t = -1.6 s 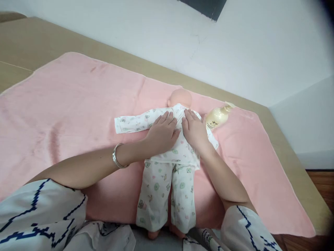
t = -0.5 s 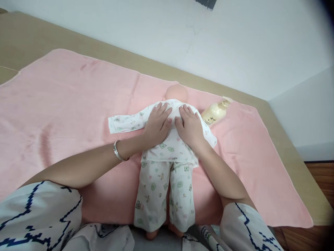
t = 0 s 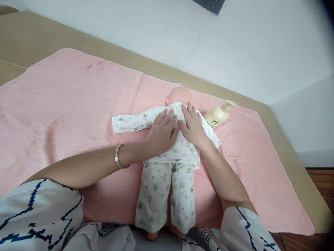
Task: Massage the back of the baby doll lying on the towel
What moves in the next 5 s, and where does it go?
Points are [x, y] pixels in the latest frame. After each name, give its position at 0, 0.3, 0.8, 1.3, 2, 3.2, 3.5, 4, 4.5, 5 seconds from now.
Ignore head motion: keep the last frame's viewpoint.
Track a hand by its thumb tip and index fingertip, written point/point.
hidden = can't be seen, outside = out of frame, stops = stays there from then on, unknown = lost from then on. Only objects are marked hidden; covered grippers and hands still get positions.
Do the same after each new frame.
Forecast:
left hand: [176, 128]/[177, 116] [174, 118]/[173, 106] [178, 128]/[176, 114] [178, 128]/[176, 115] [177, 128]/[176, 114] [170, 120]/[172, 111] [170, 120]/[172, 111] [170, 120]/[173, 111] [192, 134]/[195, 123] [213, 83]/[216, 93]
right hand: [179, 120]/[182, 106] [178, 125]/[181, 113] [181, 117]/[184, 106] [181, 117]/[185, 105] [181, 117]/[184, 107] [179, 123]/[177, 109] [180, 124]/[175, 114] [180, 125]/[174, 112] [256, 104]/[262, 84] [233, 108]/[222, 102]

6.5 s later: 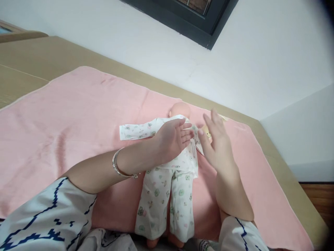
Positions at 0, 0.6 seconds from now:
left hand: [187, 119]/[191, 124] [186, 111]/[205, 111]
right hand: [201, 131]/[203, 113] [163, 197]/[168, 150]

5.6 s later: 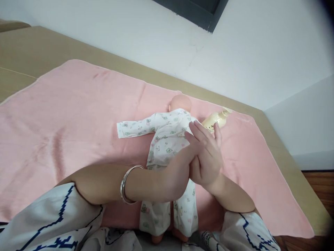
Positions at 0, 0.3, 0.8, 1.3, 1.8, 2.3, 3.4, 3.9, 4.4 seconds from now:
left hand: [201, 147]/[206, 154] [197, 146]/[202, 151] [194, 128]/[196, 125] [197, 136]/[208, 130] [182, 128]/[177, 134] [178, 113]/[181, 115] [174, 119]/[179, 116] [178, 123]/[179, 117] [177, 126]/[180, 121]
right hand: [195, 154]/[183, 137] [181, 165]/[174, 142] [176, 164]/[173, 143] [201, 150]/[183, 127] [187, 125]/[180, 116] [174, 131]/[172, 121] [181, 128]/[187, 119] [184, 125]/[185, 118] [182, 123]/[183, 117]

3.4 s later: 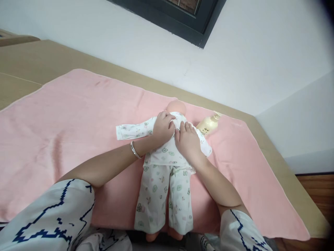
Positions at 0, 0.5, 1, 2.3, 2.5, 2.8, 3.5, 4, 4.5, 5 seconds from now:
left hand: [170, 122]/[175, 119] [173, 126]/[175, 121] [173, 129]/[176, 124] [174, 129]/[174, 121] [175, 132]/[177, 126] [174, 126]/[173, 123] [173, 127]/[171, 118] stops

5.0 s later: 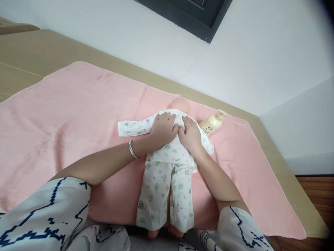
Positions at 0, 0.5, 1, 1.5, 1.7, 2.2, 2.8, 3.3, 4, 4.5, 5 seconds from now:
left hand: [175, 124]/[175, 117] [176, 127]/[177, 122] [176, 127]/[176, 126] [176, 125]/[175, 123] [177, 129]/[177, 127] [177, 125]/[177, 118] [176, 127]/[178, 118] [173, 125]/[176, 113] [188, 136]/[195, 126] [223, 106]/[225, 104] [223, 101]/[226, 103]
right hand: [181, 126]/[181, 117] [181, 126]/[182, 117] [182, 124]/[180, 117] [182, 127]/[178, 125] [184, 123]/[180, 120] [182, 127]/[180, 124] [181, 127]/[180, 118] [181, 127]/[181, 113] [189, 122]/[181, 115] [229, 108]/[224, 104] [224, 112]/[219, 104]

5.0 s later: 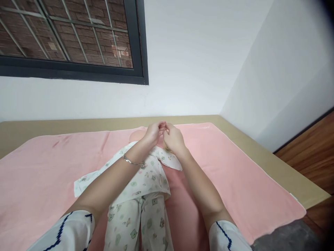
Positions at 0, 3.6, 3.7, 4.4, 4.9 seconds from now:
left hand: [163, 123]/[165, 123] [106, 144]/[119, 135] [118, 142]/[124, 136] [122, 148]/[128, 146] [124, 147]/[130, 149]
right hand: [167, 130]/[162, 126] [107, 179]/[115, 155] [119, 175]/[117, 158] [135, 161]/[139, 147] [138, 156]/[142, 145]

